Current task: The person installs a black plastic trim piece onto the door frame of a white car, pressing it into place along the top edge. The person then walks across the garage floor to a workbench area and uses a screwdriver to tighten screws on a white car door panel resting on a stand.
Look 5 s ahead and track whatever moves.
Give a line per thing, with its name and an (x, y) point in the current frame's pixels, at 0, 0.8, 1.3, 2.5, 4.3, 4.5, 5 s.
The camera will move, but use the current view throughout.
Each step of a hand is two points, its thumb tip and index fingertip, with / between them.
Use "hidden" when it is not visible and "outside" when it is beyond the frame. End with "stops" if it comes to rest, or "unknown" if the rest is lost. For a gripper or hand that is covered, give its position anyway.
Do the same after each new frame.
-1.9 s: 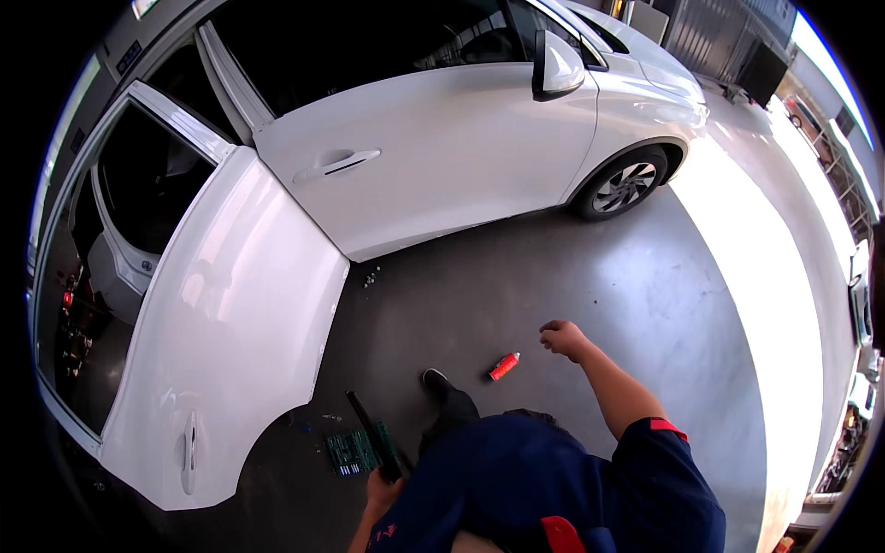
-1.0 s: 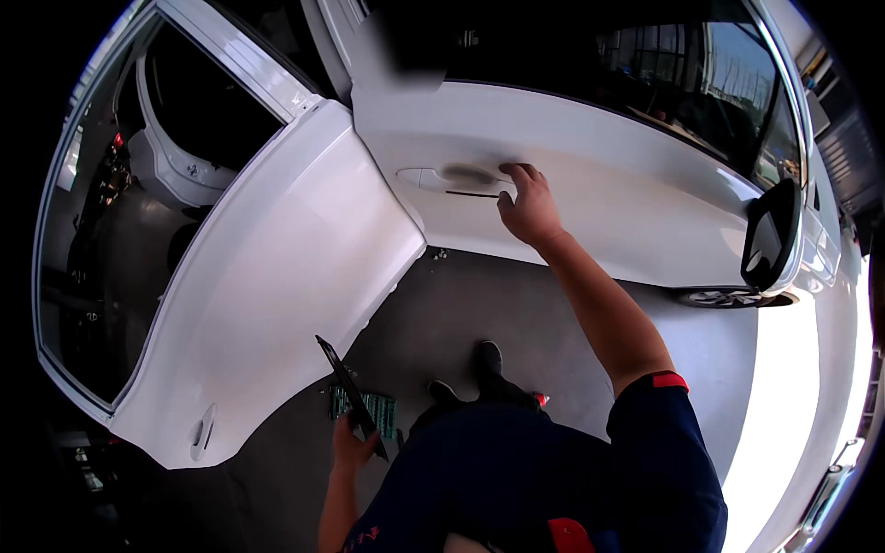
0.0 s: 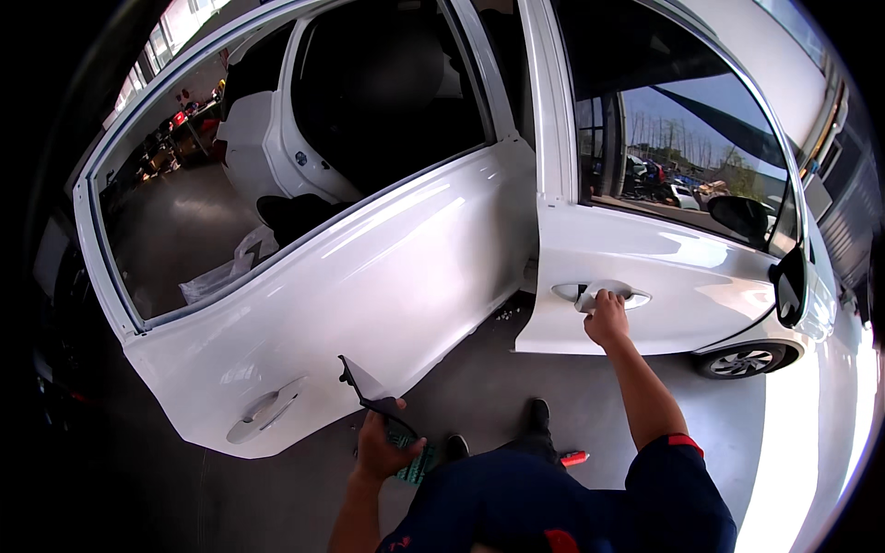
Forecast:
black plastic pillar trim: (376, 397) (486, 359) (404, 288) (447, 202) (468, 103) (516, 60) (531, 45)
white front car door with mirror: (657, 235) (737, 413) (732, 422) (613, 190) stops
left hand: (418, 439)/(400, 406) (476, 413)/(480, 370) (461, 370)/(462, 323) (533, 231)/(500, 184) (550, 151)/(525, 127) (545, 94)/(536, 84) (542, 76)/(538, 73)
right hand: (592, 317)/(598, 301) (651, 514)/(658, 506) (588, 443)/(592, 442) (511, 142)/(516, 143) (524, 100)/(516, 90) (541, 50)/(528, 40) (530, 33)/(529, 39)

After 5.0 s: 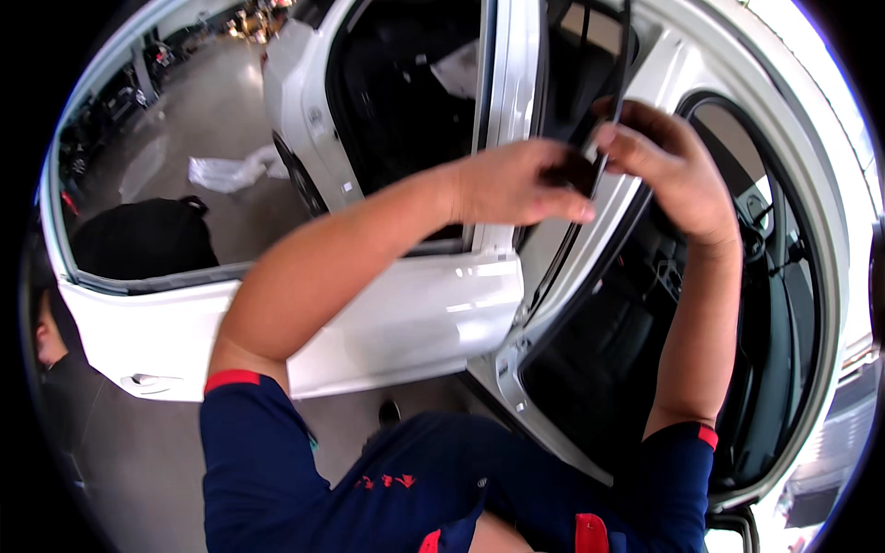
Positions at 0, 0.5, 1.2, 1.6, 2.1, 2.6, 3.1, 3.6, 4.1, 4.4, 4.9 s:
black plastic pillar trim: (603, 149) (618, 204) (591, 213) (587, 214) (591, 148) (579, 91) (571, 96) (574, 93) (564, 91) (563, 99) (537, 90)
left hand: (585, 216)/(590, 196) (421, 218)/(436, 178) (469, 277)/(484, 216) (482, 275)/(488, 219) (488, 277)/(494, 222) (496, 278)/(508, 223) (497, 280)/(508, 230) (499, 281)/(507, 230) (497, 281)/(505, 231) (498, 281)/(505, 234) (494, 268)/(497, 218)
right hand: (606, 134)/(607, 134) (623, 180)/(644, 167) (598, 170)/(650, 159) (601, 167)/(646, 150) (552, 146)/(612, 140) (535, 143)/(598, 98) (536, 136)/(583, 87) (531, 136)/(586, 93) (520, 130)/(588, 93) (517, 130)/(590, 97) (511, 128)/(580, 89)

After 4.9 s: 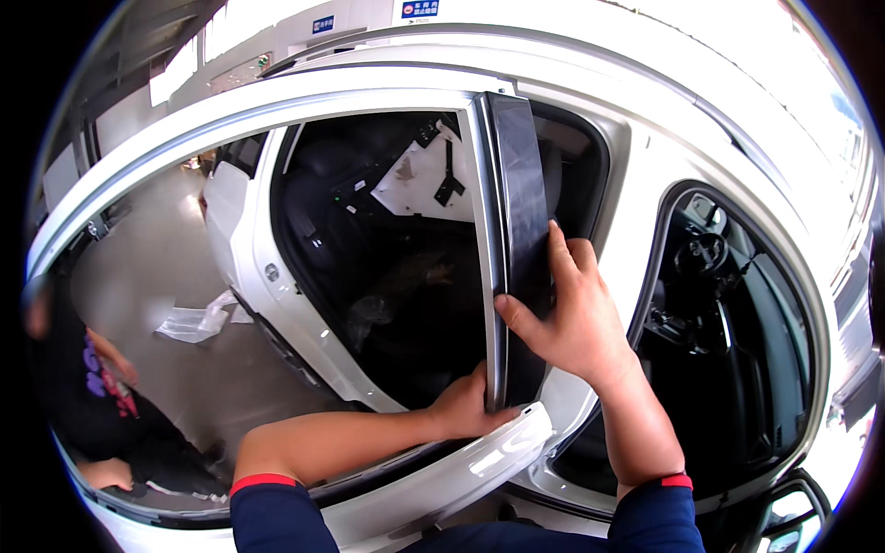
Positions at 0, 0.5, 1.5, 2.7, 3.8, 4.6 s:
black plastic pillar trim: (526, 249) (518, 262) (526, 263) (543, 231) (532, 240) (456, 284)
left hand: (514, 413)/(499, 362) (524, 329)/(501, 281) (534, 314)/(502, 286) (558, 329)/(522, 285) (542, 313)/(512, 288) (459, 236)/(413, 220)
right hand: (512, 304)/(564, 230) (510, 299)/(560, 227) (494, 166)/(542, 105) (517, 151)/(550, 99) (513, 138)/(537, 83) (442, 137)/(432, 131)

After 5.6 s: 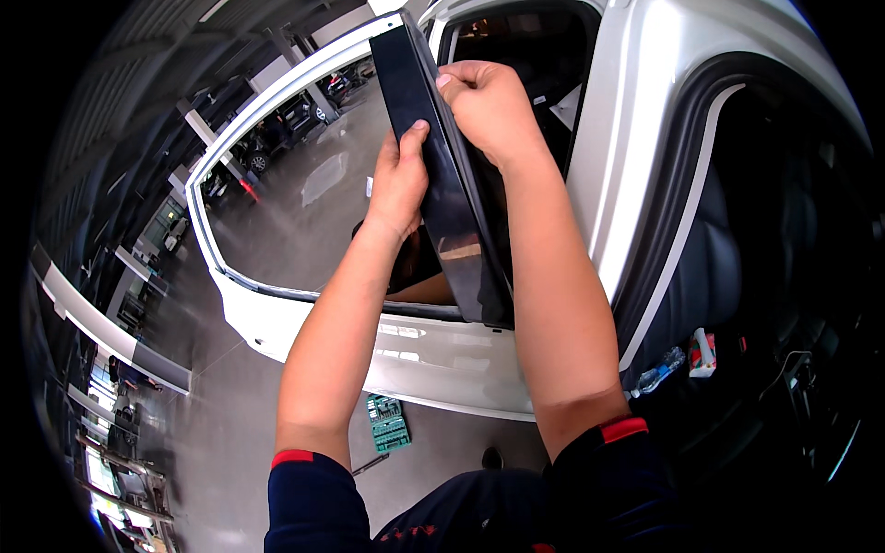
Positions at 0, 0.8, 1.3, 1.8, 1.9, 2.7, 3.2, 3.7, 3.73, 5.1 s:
black plastic pillar trim: (441, 177) (443, 179) (450, 176) (445, 179) (443, 180) (428, 193) (428, 187) stops
left hand: (419, 118)/(429, 118) (416, 113)/(425, 113) (424, 114)/(433, 115) (453, 136)/(390, 105) (449, 132)/(392, 104) (424, 128)/(372, 110) stops
right hand: (438, 81)/(438, 76) (436, 96)/(439, 94) (442, 83)/(440, 78) (444, 83)/(439, 79) (444, 83)/(438, 79) (425, 73)/(422, 71) (401, 51)/(401, 47) (408, 44)/(404, 44) (407, 43)/(402, 44) (406, 30)/(395, 49)

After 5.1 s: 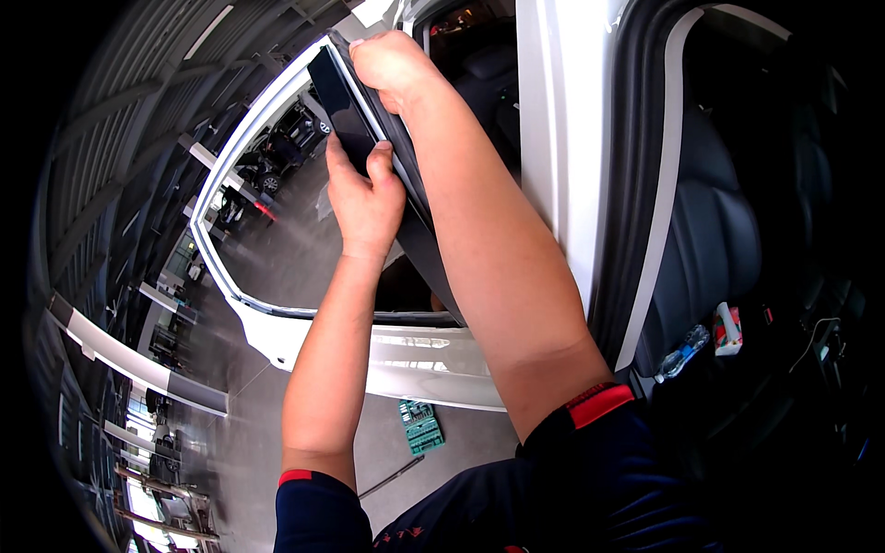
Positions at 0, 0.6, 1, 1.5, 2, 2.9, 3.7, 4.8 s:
black plastic pillar trim: (398, 198) (400, 199) (402, 199) (404, 201) (415, 202) (449, 223) (441, 230) (485, 248)
left hand: (380, 141)/(335, 133) (379, 142)/(336, 131) (383, 144)/(334, 134) (381, 144)/(334, 135) (385, 133)/(350, 122) (406, 117)/(360, 104) (410, 111)/(381, 89) (402, 209)/(439, 190)
right hand: (352, 46)/(348, 66) (350, 43)/(346, 55) (348, 44)/(345, 55) (343, 67)/(353, 60) (378, 107)/(384, 107) (452, 237)/(451, 216) (480, 301)/(501, 268) (511, 343)/(552, 314)

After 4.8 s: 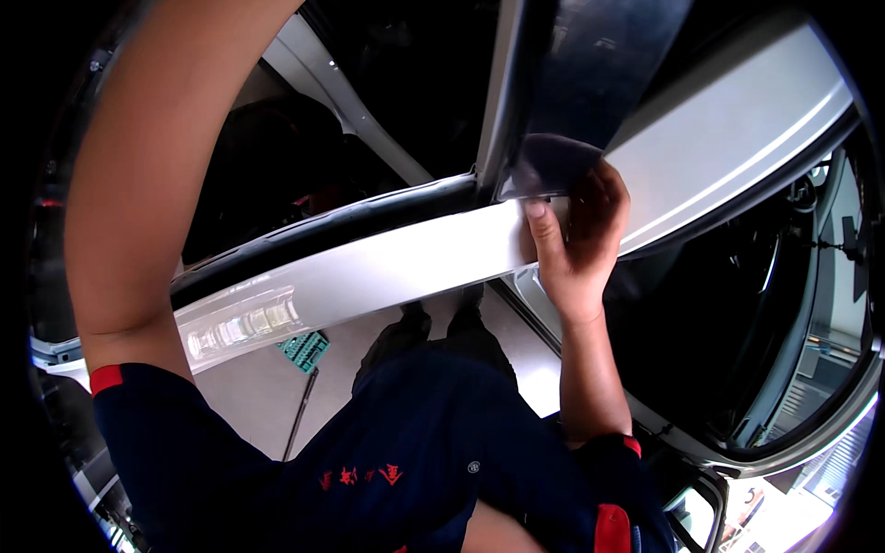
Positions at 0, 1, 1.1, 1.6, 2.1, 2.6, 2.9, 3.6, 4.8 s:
black plastic pillar trim: (595, 62) (709, 249) (711, 251) (710, 266) (707, 272) (707, 267) (696, 252) (687, 242) (684, 247)
left hand: outside (490, 274)/(525, 228) (491, 277)/(531, 227) (477, 314)/(542, 248) (480, 300)/(546, 248) (481, 301)/(556, 259) (494, 292)/(564, 256) (474, 286)/(558, 262) (480, 289)/(540, 250)
right hand: (531, 208)/(588, 162) (619, 269)/(633, 249) (621, 268)/(634, 250) (626, 274)/(641, 237) (619, 273)/(644, 237) (616, 272)/(636, 247) (619, 265)/(651, 243) (638, 261)/(646, 255) (624, 261)/(642, 239)

